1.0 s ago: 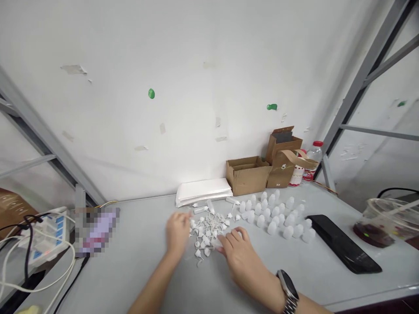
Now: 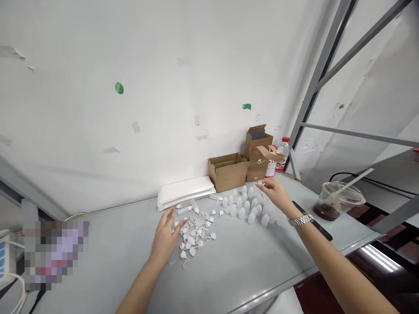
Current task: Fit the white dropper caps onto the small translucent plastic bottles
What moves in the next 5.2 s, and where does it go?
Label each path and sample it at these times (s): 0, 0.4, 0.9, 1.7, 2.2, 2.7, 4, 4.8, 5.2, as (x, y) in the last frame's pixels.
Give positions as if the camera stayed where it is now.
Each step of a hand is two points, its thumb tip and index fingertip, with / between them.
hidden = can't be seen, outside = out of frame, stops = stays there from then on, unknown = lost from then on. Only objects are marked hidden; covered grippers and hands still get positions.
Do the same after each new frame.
small translucent plastic bottle: (261, 183) (251, 191) hidden hidden hidden hidden hidden hidden hidden
small translucent plastic bottle: (215, 198) (215, 198) (215, 198) (207, 206) (200, 213) (200, 210) (191, 220) (197, 217) (196, 216)
left hand: (182, 220)/(179, 209) (181, 220)/(179, 209) (182, 220)/(179, 209) (180, 220)/(178, 211) (192, 227)/(191, 220) (185, 222)/(188, 232) (186, 224)/(189, 228) (189, 226)/(187, 227) (188, 224)/(190, 230)
right hand: (258, 183)/(258, 184) (250, 189)/(251, 193) (249, 189)/(250, 195) (211, 198)/(209, 201) (200, 209)/(203, 210) (203, 205)/(208, 209) (196, 220)/(190, 222) (203, 218)/(196, 215) (204, 219)/(195, 220)

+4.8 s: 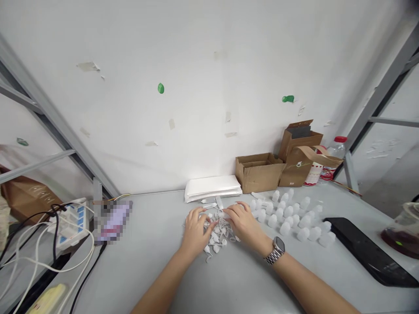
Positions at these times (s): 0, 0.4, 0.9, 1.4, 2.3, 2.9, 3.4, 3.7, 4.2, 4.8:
small translucent plastic bottle: (223, 215) (222, 214) (278, 192) (305, 192) hidden hidden hidden hidden hidden hidden
small translucent plastic bottle: (219, 203) (219, 203) (219, 203) (219, 203) (224, 202) (225, 217) (229, 212) (223, 214) (217, 223) (217, 219)
left hand: (214, 222)/(212, 223) (213, 221)/(215, 227) (213, 224)/(215, 230) (209, 218)/(211, 217) (209, 218)/(209, 207) (216, 226)/(218, 238) (221, 227)/(223, 237) (221, 227)/(220, 221) (210, 219)/(211, 231) (210, 218)/(212, 230)
right hand: (228, 217)/(222, 213) (230, 218)/(221, 217) (279, 196)/(271, 195) (291, 188)/(288, 185) (224, 196)/(226, 198) (228, 210)/(233, 218) (237, 203)/(240, 210) (233, 207)/(233, 211) (222, 221)/(225, 228) (224, 220)/(220, 219)

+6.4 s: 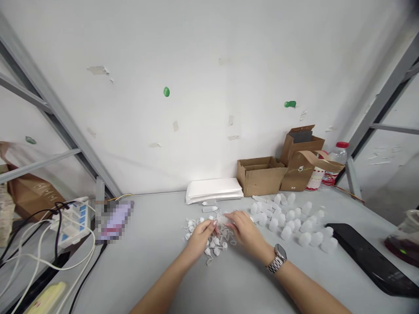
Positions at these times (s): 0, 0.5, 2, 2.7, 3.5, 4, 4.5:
small translucent plastic bottle: (223, 219) (270, 189) hidden hidden hidden hidden hidden
small translucent plastic bottle: (209, 209) (209, 209) (208, 206) (217, 220) (215, 216) (219, 212) (219, 213)
left hand: (217, 220)/(217, 235) (209, 217)/(210, 228) (204, 215)/(202, 207) (213, 223)/(218, 216) (211, 221)/(216, 213) (206, 218)/(212, 210) (207, 216)/(208, 209)
right hand: (229, 223)/(223, 218) (270, 191)/(268, 190) (212, 208)/(214, 205) (224, 212)/(228, 224) (223, 211)/(224, 221) (228, 208)/(229, 219) (227, 209)/(230, 221)

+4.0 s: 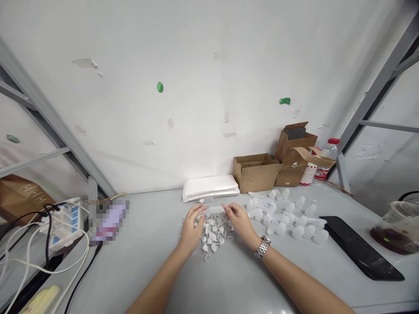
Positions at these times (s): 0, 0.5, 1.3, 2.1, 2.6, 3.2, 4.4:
small translucent plastic bottle: (215, 209) (216, 210) (214, 217) (215, 219) (213, 212) (222, 208) hidden
left hand: (203, 216)/(209, 207) (204, 213)/(205, 207) (210, 220)/(214, 217) (212, 217)/(214, 224) (205, 212)/(208, 217) (206, 212)/(205, 209) (202, 214)/(197, 201)
right hand: (224, 205)/(226, 215) (223, 206)/(226, 217) (220, 211)/(221, 220) (219, 212)/(221, 224) (221, 211)/(217, 211) (230, 203)/(227, 207) (210, 202)/(210, 200)

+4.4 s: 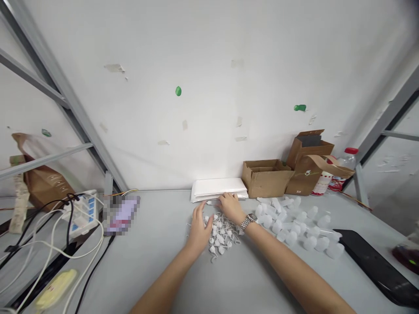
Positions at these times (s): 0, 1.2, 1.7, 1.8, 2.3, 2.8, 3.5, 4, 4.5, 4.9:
small translucent plastic bottle: (213, 202) (229, 221) (228, 217) (229, 217) (228, 224) (227, 223) (230, 216) (227, 221) (241, 213) (251, 203)
left hand: (211, 215)/(206, 202) (216, 218)/(220, 225) (207, 210)/(210, 218) (211, 213)/(211, 210) (221, 224)/(225, 229) (217, 218)/(220, 231) (213, 217)/(216, 227) (222, 225)/(222, 229) (223, 224)/(223, 238) (217, 220)/(218, 226)
right hand: (218, 204)/(218, 202) (232, 220)/(230, 220) (233, 215)/(233, 223) (233, 215)/(234, 224) (231, 223)/(232, 229) (231, 222)/(228, 220) (244, 217)/(234, 215) (236, 222)/(229, 219) (251, 211)/(241, 212) (252, 207)/(249, 200)

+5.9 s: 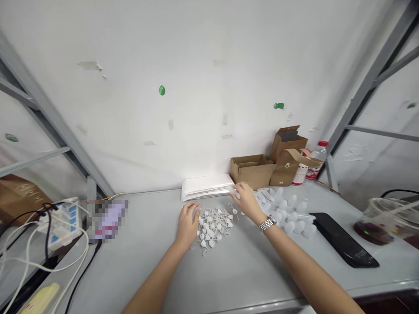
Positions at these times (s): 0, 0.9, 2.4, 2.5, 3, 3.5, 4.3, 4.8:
small translucent plastic bottle: hidden hidden (248, 202) (247, 200) (239, 241) (229, 207) (215, 219) (216, 218)
white dropper cap: hidden hidden hidden hidden (208, 233) (211, 223) (207, 212) (208, 210)
pile of white dropper caps: (213, 226) (213, 226) (212, 217) (212, 215) (214, 212) stops
left hand: (198, 210)/(201, 205) (205, 215)/(198, 203) (212, 243)/(194, 209) (213, 234)/(195, 207) (212, 238)/(212, 234) (213, 224)/(212, 226) (207, 210)/(209, 210) (207, 210)/(206, 205)
right hand: (233, 192)/(233, 188) (253, 216)/(244, 211) (247, 197)/(247, 200) (246, 198)/(245, 200) (239, 244)/(233, 238) (227, 211)/(225, 208) (215, 224)/(213, 221) (216, 222)/(217, 221)

